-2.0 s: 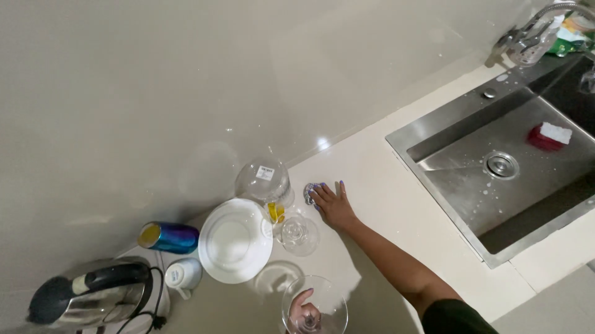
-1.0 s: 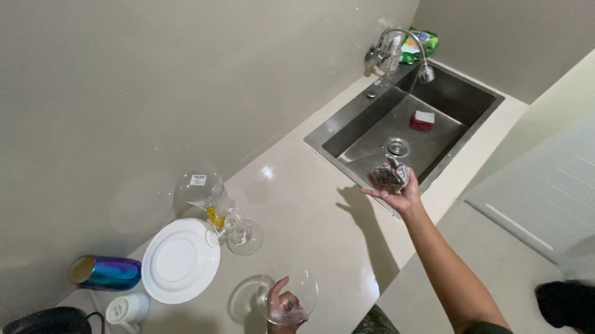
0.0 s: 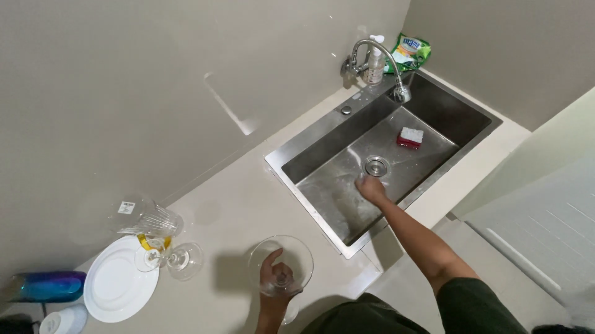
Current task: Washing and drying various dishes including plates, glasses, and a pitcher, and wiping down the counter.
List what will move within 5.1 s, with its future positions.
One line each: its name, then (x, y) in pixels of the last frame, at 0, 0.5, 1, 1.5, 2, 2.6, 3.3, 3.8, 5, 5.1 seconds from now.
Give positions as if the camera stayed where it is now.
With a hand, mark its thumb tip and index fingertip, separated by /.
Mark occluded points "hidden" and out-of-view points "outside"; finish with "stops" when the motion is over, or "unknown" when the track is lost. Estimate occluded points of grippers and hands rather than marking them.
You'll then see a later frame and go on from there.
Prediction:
clear martini glass: (281, 271) (326, 216) (329, 207) (318, 205) (294, 211) (278, 218) (287, 239) (277, 242) (217, 218) (219, 218)
checkered dishcloth: (363, 180) (335, 187) (345, 178) (350, 184) (327, 223) (318, 252) (326, 230) (319, 228) (349, 241) (353, 240)
left hand: (305, 278)/(282, 253) (344, 232)/(323, 201) (341, 231)/(343, 202) (335, 213)/(324, 195) (313, 221)/(286, 205) (242, 227)/(272, 198) (294, 241)/(310, 241) (278, 244)/(279, 240) (205, 212)/(211, 209) (204, 212)/(211, 211)
right hand: (356, 178)/(362, 185) (342, 194)/(331, 169) (356, 178)/(345, 178) (359, 186)/(346, 181) (328, 226)/(320, 215) (318, 228)/(311, 253) (319, 229)/(316, 223) (311, 223)/(309, 227) (347, 247)/(344, 238) (348, 244)/(348, 240)

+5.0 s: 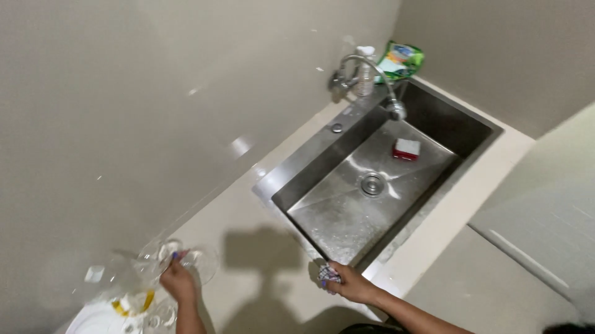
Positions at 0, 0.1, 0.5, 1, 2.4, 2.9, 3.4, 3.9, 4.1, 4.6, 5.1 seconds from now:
clear martini glass: (189, 262) (191, 260) (196, 262) (195, 259) (210, 241) stops
checkered dishcloth: (328, 276) (331, 276) (348, 271) (395, 234) (348, 262) outside (458, 320) (535, 264) (507, 226) (486, 158) (418, 91)
left hand: (175, 256)/(182, 252) (174, 256)/(182, 253) (173, 247)/(182, 246) (172, 249)/(176, 250) outside outside outside/(430, 331) (508, 285)/(501, 278) (488, 264)/(484, 260) (481, 208)/(479, 196) (385, 168)/(382, 163)
right hand: (326, 283)/(323, 272) (326, 282)/(326, 275) (345, 281)/(350, 274) (393, 239)/(395, 226) (356, 262)/(351, 254) outside (483, 313)/(476, 309) (555, 260)/(524, 246) (533, 223)/(508, 213) (504, 152)/(479, 150) (424, 95)/(419, 96)

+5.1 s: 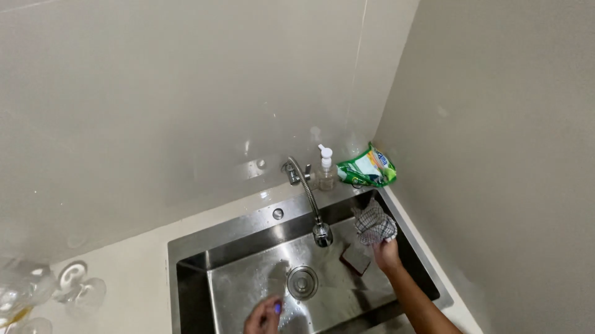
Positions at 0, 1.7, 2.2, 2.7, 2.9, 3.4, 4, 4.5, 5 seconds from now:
checkered dishcloth: (374, 224) (276, 205) (274, 202) (282, 229) (313, 276) (329, 253) (333, 218) (339, 220) (301, 300)
clear soap pump bottle: (326, 172) hidden hidden hidden (255, 308) (283, 231) (320, 191) (331, 181) (306, 184)
right hand: (378, 232)/(373, 230) (275, 213)/(275, 194) (279, 209)/(269, 199) (291, 239)/(286, 235) (303, 266)/(303, 265) (320, 238)/(314, 237) (333, 202)/(331, 199) (341, 206)/(341, 201) (303, 293)/(298, 295)

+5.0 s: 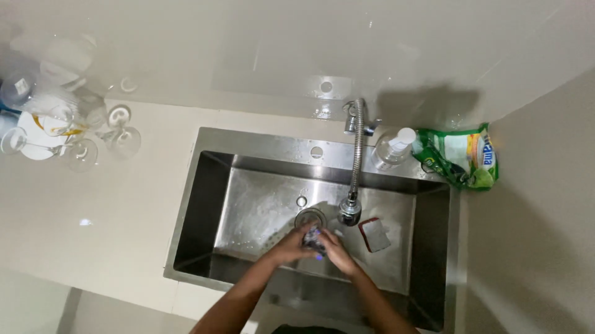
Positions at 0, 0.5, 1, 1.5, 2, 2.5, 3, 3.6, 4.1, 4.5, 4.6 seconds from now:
checkered dishcloth: (314, 240) (240, 266) (245, 259) (248, 258) (251, 259) (280, 198) (300, 105) (244, 175) (368, 208) (400, 203) (399, 205)
round metal sink hole cap: (301, 200) (303, 194) (303, 156) (318, 149) (337, 144) stops
left hand: (315, 245)/(316, 222) (239, 273)/(237, 266) (239, 267)/(237, 268) (240, 265)/(238, 265) (244, 260)/(242, 255) (242, 247)/(236, 231) (229, 239)/(228, 231) (231, 236)/(229, 224) (214, 253)/(201, 236) (232, 273)/(222, 259) (233, 275)/(224, 261)
right hand: (322, 232)/(316, 230) (301, 208)/(300, 197) (303, 161)/(311, 147) (315, 155)/(322, 140) (277, 211)/(280, 195) (281, 189)/(280, 189) (285, 107)/(315, 95) (250, 176)/(248, 171) (367, 202)/(367, 203) (394, 199)/(399, 204) (394, 200)/(400, 208)

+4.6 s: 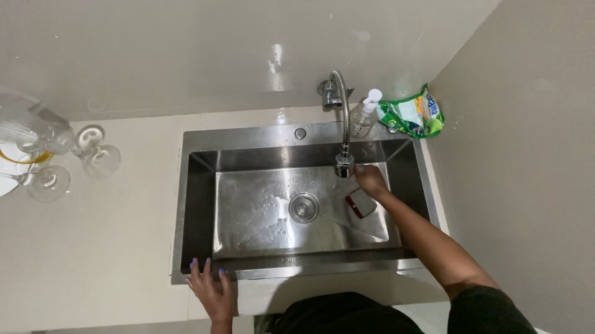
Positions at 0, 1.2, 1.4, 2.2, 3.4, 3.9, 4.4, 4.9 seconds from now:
checkered dishcloth: (359, 171) (304, 227) (301, 227) (296, 240) (295, 229) (298, 226) (299, 224) (283, 237)
clear soap pump bottle: (363, 116) (363, 116) (363, 116) (355, 94) (359, 100) stops
red and white sponge: (361, 202) (361, 202) (361, 202) (361, 202) (322, 183) (423, 92) (408, 96) (408, 96)
chrome flexible faucet: (345, 111) (328, 116) (331, 111) (338, 104) (338, 104) (338, 104) (338, 104) (333, 118)
left hand: (221, 270)/(209, 259) (307, 226)/(307, 214) (305, 225)/(304, 215) (296, 236)/(294, 225) (296, 222)/(295, 213) (299, 218)/(297, 209) (301, 224)/(298, 213) (285, 239)/(279, 225)
right hand: (354, 167)/(360, 174) (343, 86)/(338, 85) (341, 95)/(342, 98) (349, 109)/(369, 84) (335, 171)/(329, 170) (408, 106)/(411, 93) (348, 167)/(345, 166) (339, 109)/(321, 105)

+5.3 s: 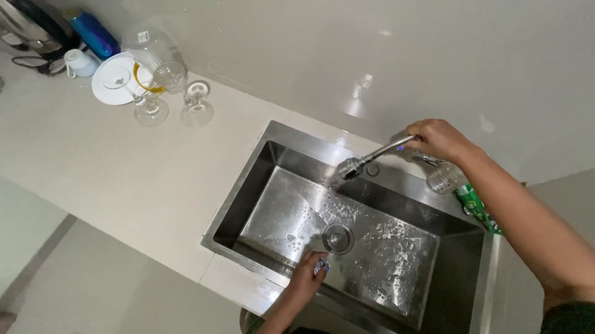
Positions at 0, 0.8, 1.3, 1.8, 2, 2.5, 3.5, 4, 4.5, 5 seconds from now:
checkered dishcloth: (321, 266) (333, 266) (331, 244) (362, 229) (364, 228) (376, 236) (364, 257) (401, 257) (354, 256) (317, 245)
chrome flexible faucet: (392, 146) (393, 136) (399, 159) (424, 181) (437, 175) stops
left hand: (324, 268)/(324, 255) (338, 270)/(339, 258) (335, 250)/(336, 239) (364, 234)/(365, 223) (369, 232)/(369, 220) (367, 236)/(371, 225) (360, 233)/(356, 225) (319, 254)/(318, 248) (344, 259)/(345, 251) (300, 241)/(295, 237)
right hand: (407, 148)/(408, 142) (405, 138)/(411, 135) (408, 161)/(403, 154) (434, 171)/(438, 173) (443, 167)/(425, 154) (385, 230)/(381, 228) (369, 237)/(364, 230) (397, 252)/(396, 261) (359, 264)/(362, 241) (344, 239)/(343, 228)

